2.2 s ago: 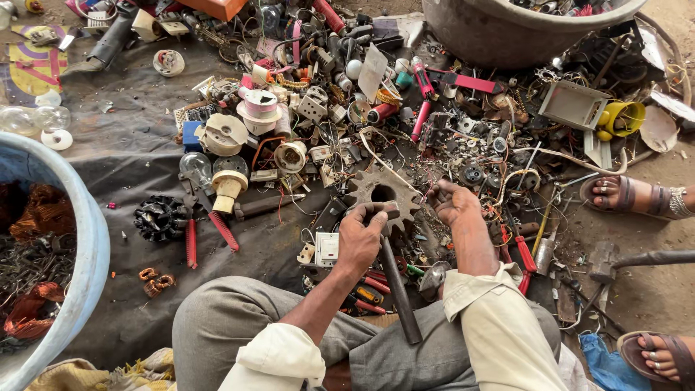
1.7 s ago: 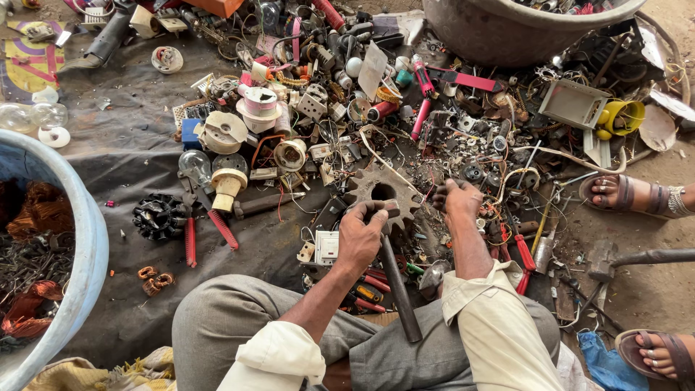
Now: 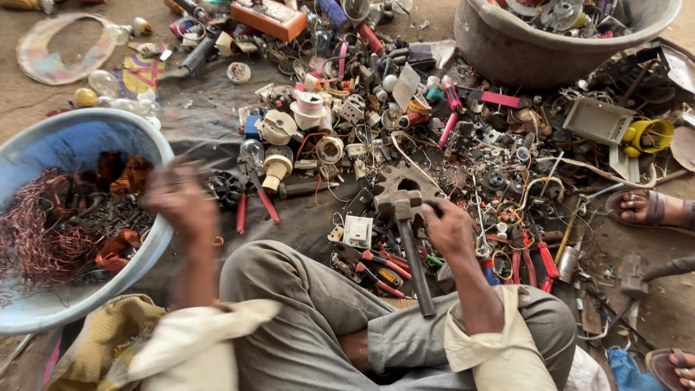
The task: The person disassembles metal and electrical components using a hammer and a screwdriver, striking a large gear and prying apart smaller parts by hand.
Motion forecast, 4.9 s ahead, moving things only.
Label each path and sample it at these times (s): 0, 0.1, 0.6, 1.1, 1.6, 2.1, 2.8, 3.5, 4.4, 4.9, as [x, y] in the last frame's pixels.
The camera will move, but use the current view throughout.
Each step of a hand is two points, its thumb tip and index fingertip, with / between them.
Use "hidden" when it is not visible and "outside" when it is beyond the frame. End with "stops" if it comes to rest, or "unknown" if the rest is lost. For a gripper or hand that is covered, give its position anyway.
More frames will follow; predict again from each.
small metal electrical component: hidden hidden hidden hidden hidden [366, 184] [365, 172] [394, 204] [395, 203] [361, 200]
left hand: [199, 171]/[199, 163] [143, 180]/[143, 174] [301, 172]/[295, 164] [332, 202]/[364, 209] [143, 195]/[136, 183] [372, 178]/[361, 179] [360, 168]/[367, 156] [391, 213]/[389, 206] [379, 204]/[390, 197] [363, 203]/[368, 191]
right hand: [425, 204]/[426, 199] [421, 192]/[421, 192] [399, 171]/[398, 173] [410, 209]/[408, 204] [405, 249]/[423, 225] [399, 242]/[418, 226] [395, 236]/[415, 223] [401, 214]/[392, 215] [405, 214]/[410, 208] [410, 212]/[407, 215]

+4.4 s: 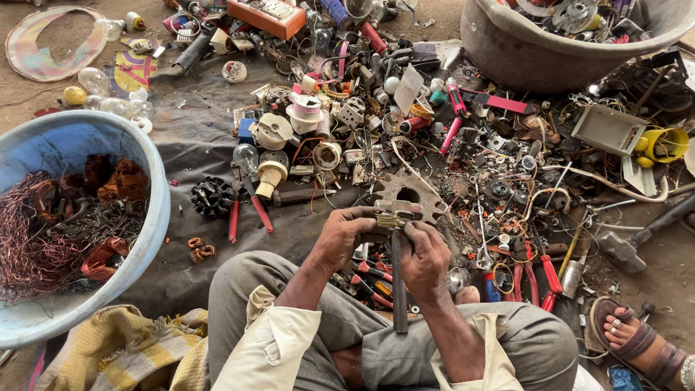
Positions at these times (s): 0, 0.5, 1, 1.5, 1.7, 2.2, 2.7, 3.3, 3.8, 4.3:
steel hammer with dark handle: [397, 258] [397, 258] [397, 258] [401, 257] [403, 256] [410, 260] stops
small metal electrical component: [389, 219] [355, 213] [336, 177] [367, 172] [366, 173] hidden hidden hidden hidden hidden
left hand: [372, 220]/[384, 212] [357, 217]/[363, 204] [343, 181]/[343, 177] [370, 184]/[367, 191] [366, 175]/[366, 175] [353, 214]/[349, 219] [368, 209]/[358, 207] stops
right hand: [399, 232]/[405, 225] [406, 227]/[403, 229] [434, 217]/[435, 218] [401, 232]/[408, 226] [401, 230]/[408, 226] [406, 228]/[420, 215] outside outside outside outside

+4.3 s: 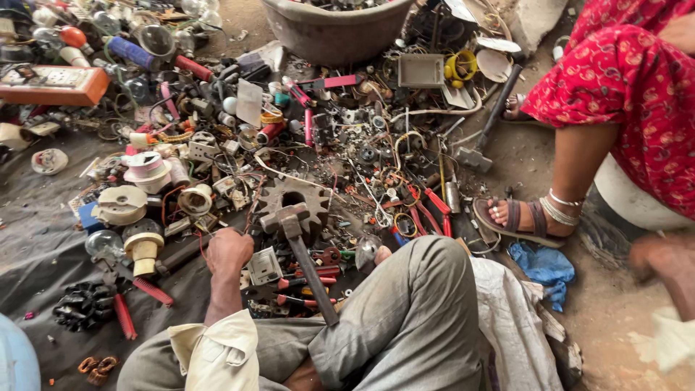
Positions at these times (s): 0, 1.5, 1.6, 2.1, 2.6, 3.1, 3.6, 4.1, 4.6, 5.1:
steel hammer with dark handle: [303, 258] [303, 258] [303, 258] [303, 258] [303, 258] [299, 273] [298, 221] [288, 226] stops
small metal electrical component: hidden hidden hidden hidden [266, 228] [246, 219] [246, 216] stops
left hand: [244, 240]/[239, 239] [225, 204]/[224, 202] [220, 205]/[217, 202] [265, 228]/[240, 192] [262, 237]/[262, 233] [246, 226]/[249, 224] [246, 232]/[249, 232] [247, 231]/[249, 229] stops
right hand: [563, 244]/[568, 255] [393, 212]/[406, 178] [396, 207]/[408, 179] [345, 270]/[342, 250] [284, 220]/[282, 229] [289, 255]/[297, 257] [287, 232]/[298, 216] [281, 240]/[293, 226] [282, 240]/[293, 230] [284, 235]/[291, 222]

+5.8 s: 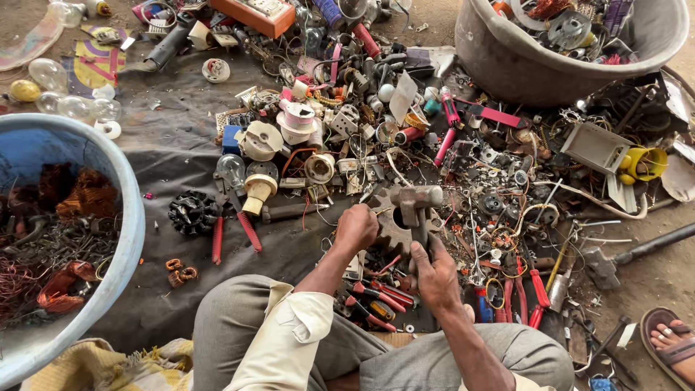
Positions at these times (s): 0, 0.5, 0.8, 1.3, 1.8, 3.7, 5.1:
steel hammer with dark handle: [420, 241] [418, 241] [421, 255] stops
small metal electrical component: [368, 202] [368, 201] [370, 203] [392, 244] [337, 233] hidden [327, 184]
left hand: [370, 214]/[369, 220] [369, 215]/[369, 220] [371, 212]/[369, 218] [377, 234]/[375, 236] [334, 214]/[338, 214] [235, 214]/[237, 196] [335, 191]/[331, 187]
right hand: [414, 245]/[410, 241] [414, 242]/[408, 239] [411, 250]/[416, 257] [413, 246]/[405, 247] [412, 253]/[405, 251] [406, 263]/[411, 242] [396, 270]/[399, 253]

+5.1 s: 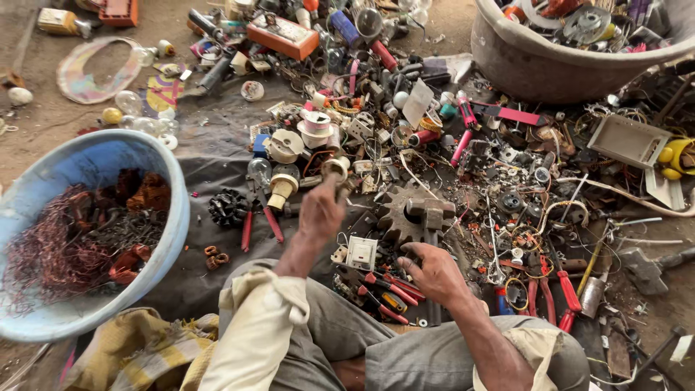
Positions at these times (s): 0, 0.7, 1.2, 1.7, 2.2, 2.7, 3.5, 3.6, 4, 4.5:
red-handled screwdriver: hidden hidden hidden hidden hidden [393, 286] [393, 286] [391, 287] [398, 267] [369, 247]
small metal electrical component: [338, 180] [397, 236] [402, 234] [403, 235] [402, 239] [387, 234] [331, 200] [333, 200] [338, 203] [342, 215]
left hand: [344, 186]/[342, 183] [393, 242]/[393, 229] [390, 243]/[398, 227] [392, 247]/[401, 230] [391, 243]/[397, 236] [387, 238]/[388, 223] [322, 189]/[323, 182] [327, 189]/[327, 184] [330, 192]/[338, 189] [336, 199]/[341, 202]
right hand: [400, 258]/[406, 244] [407, 231]/[396, 228] [413, 237]/[405, 229] [412, 240]/[406, 230] [409, 242]/[404, 233] [401, 235]/[397, 222] [388, 278]/[385, 274] [394, 276]/[389, 270] [406, 275]/[415, 261] [368, 261]/[376, 242]

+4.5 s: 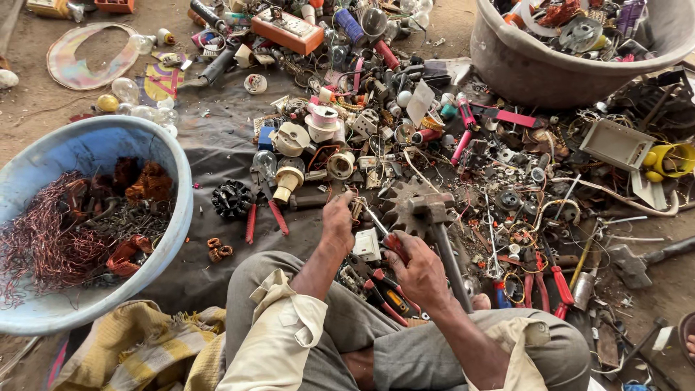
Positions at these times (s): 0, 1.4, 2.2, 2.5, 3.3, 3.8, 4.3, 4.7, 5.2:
red-handled screwdriver: [389, 238] [387, 239] [387, 237] [411, 223] [393, 233] [386, 241] [370, 236] [375, 233] [396, 233]
left hand: [351, 192]/[355, 194] [344, 197]/[351, 195] [346, 192]/[348, 191] [341, 188]/[349, 189] [354, 186]/[358, 186] [357, 194]/[354, 187] [350, 188]/[351, 189] [361, 187]/[362, 186] [372, 194]/[372, 193]
right hand: [388, 251]/[394, 233] [390, 249]/[385, 240] [392, 248]/[390, 240] [411, 234]/[410, 227] [391, 250]/[400, 228] [386, 253]/[388, 239] [368, 242]/[367, 234] [375, 240]/[373, 229] [400, 243]/[394, 238]

